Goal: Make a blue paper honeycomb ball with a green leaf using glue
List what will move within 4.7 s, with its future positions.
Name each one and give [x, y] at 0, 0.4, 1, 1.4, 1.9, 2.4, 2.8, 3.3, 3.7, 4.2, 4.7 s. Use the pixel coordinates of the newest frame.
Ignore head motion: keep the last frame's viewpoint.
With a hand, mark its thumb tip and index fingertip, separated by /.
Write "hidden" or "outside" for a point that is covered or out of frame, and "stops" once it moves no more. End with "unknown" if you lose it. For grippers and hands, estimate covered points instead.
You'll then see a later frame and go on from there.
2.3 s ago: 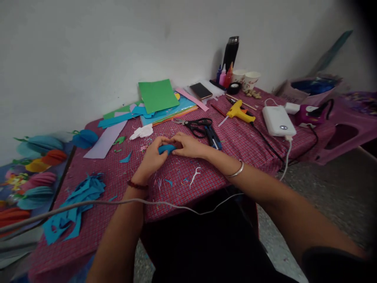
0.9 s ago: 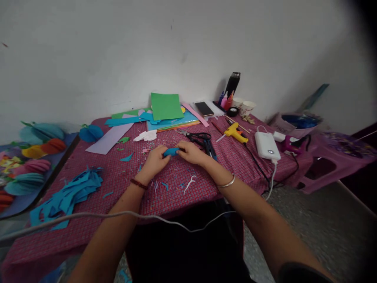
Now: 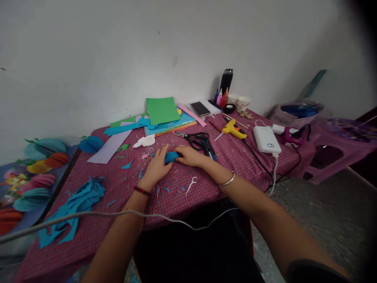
stack of folded blue paper cutouts: [171, 157] [171, 157] [172, 154] [171, 154] [168, 148] [170, 151] [171, 155] [172, 152] [170, 152] [170, 157] [163, 151]
left hand: [172, 162]/[169, 145] [167, 160]/[169, 156] [170, 156]/[170, 159] [169, 158]/[168, 160] [173, 152]/[172, 153] [174, 154]/[174, 153] [162, 155]/[167, 151] [170, 155]/[168, 158] [162, 151]/[159, 161] [174, 161]/[170, 164] [163, 146]/[163, 161]
right hand: [177, 159]/[174, 157] [177, 157]/[174, 157] [185, 148]/[177, 146] [176, 160]/[175, 152] [170, 151]/[170, 149] [172, 151]/[171, 153] [175, 151]/[172, 152] [170, 159]/[174, 159] [172, 162]/[172, 161] [171, 151]/[179, 157] [174, 148]/[174, 154]

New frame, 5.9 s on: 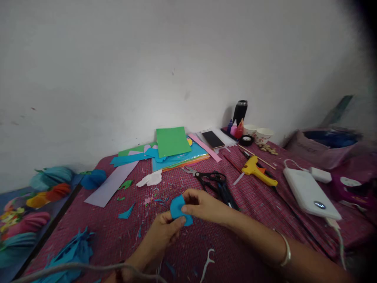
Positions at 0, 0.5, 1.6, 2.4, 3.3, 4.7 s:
left hand: [187, 218]/[183, 229] [181, 208]/[176, 213] [179, 205]/[178, 206] [176, 199]/[180, 204] [174, 196]/[173, 206] [178, 203]/[180, 210]
right hand: [182, 211]/[184, 206] [183, 213]/[184, 213] [182, 206]/[184, 206] [178, 223]/[184, 210] [185, 205]/[184, 204] [180, 223]/[183, 215]

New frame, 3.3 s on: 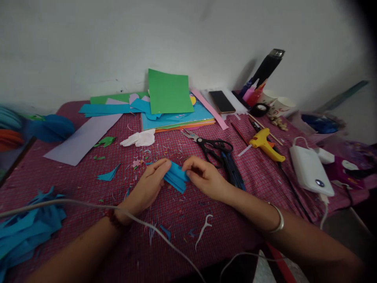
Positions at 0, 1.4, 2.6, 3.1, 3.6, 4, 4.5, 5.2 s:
left hand: [173, 162]/[170, 173] [176, 169]/[178, 177] [174, 168]/[173, 180] [170, 165]/[169, 178] [170, 166]/[174, 177] [169, 166]/[175, 176] [168, 167]/[176, 176] [174, 168]/[176, 178]
right hand: [186, 173]/[184, 172] [178, 192]/[182, 183] [181, 186]/[183, 177] [180, 181]/[184, 186] [178, 185]/[183, 186] [177, 189]/[183, 186] [184, 177]/[187, 181] [179, 187]/[177, 171]

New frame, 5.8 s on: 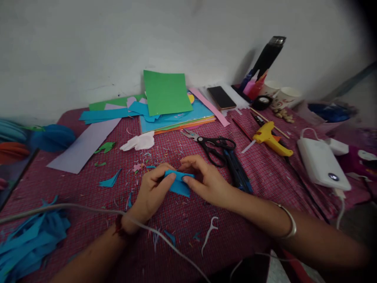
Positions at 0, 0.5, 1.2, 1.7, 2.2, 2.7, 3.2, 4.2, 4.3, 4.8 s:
stack of folded blue paper cutouts: [179, 181] [179, 180] [177, 182] [149, 186] [119, 189] [119, 189] [124, 191] [122, 194] [142, 209] [172, 191]
smaller stack of folded blue paper cutouts: hidden hidden hidden [184, 170] [180, 182] [176, 186] [183, 171] [184, 161] stops
left hand: [176, 175]/[178, 182] [176, 173]/[179, 181] [185, 182]/[183, 178] [116, 182]/[129, 180] [176, 190]/[180, 180] [171, 188]/[176, 189] [116, 198]/[131, 192] [134, 190]/[127, 197] [160, 202]/[152, 205] [166, 189]/[165, 188]
right hand: [185, 180]/[181, 164] [181, 196]/[173, 168] [186, 180]/[187, 184] [185, 171]/[191, 174] [186, 185]/[187, 189] [182, 189]/[176, 186] [188, 168]/[181, 157] [165, 182]/[158, 172] [160, 195]/[154, 182] [177, 184]/[175, 184]

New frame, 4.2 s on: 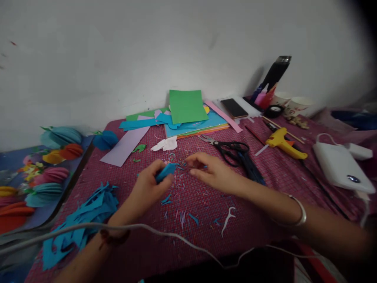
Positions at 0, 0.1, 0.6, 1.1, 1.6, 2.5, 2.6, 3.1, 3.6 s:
stack of folded blue paper cutouts: [167, 171] [183, 180] [200, 173] [199, 171] [197, 178] [199, 181] [200, 184] [196, 174] [188, 177]
left hand: [169, 175]/[165, 179] [189, 184]/[183, 185] [193, 175]/[191, 177] [194, 176]/[191, 174] [195, 177]/[190, 181] [194, 180]/[191, 178] [200, 185]/[194, 175] [194, 177]/[192, 176] [192, 178]/[189, 171]
right hand: [191, 171]/[186, 164] [190, 178]/[184, 169] [200, 174]/[199, 173] [196, 179]/[198, 167] [197, 181]/[195, 173] [203, 182]/[193, 165] [203, 181]/[192, 167] [199, 173]/[197, 169] [193, 186]/[198, 186]

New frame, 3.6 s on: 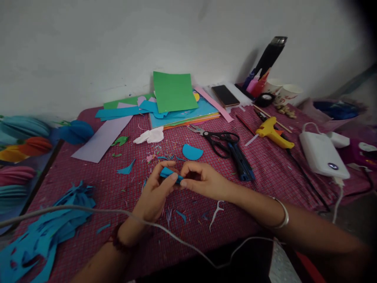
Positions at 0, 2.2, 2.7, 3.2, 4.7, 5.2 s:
stack of folded blue paper cutouts: [171, 175] [176, 177] [176, 177] [178, 178] [177, 176] [178, 173]
right hand: [179, 183]/[185, 182] [183, 190]/[186, 190] [182, 190]/[186, 190] [188, 179]/[182, 177] [185, 184]/[185, 187] [183, 183]/[178, 177]

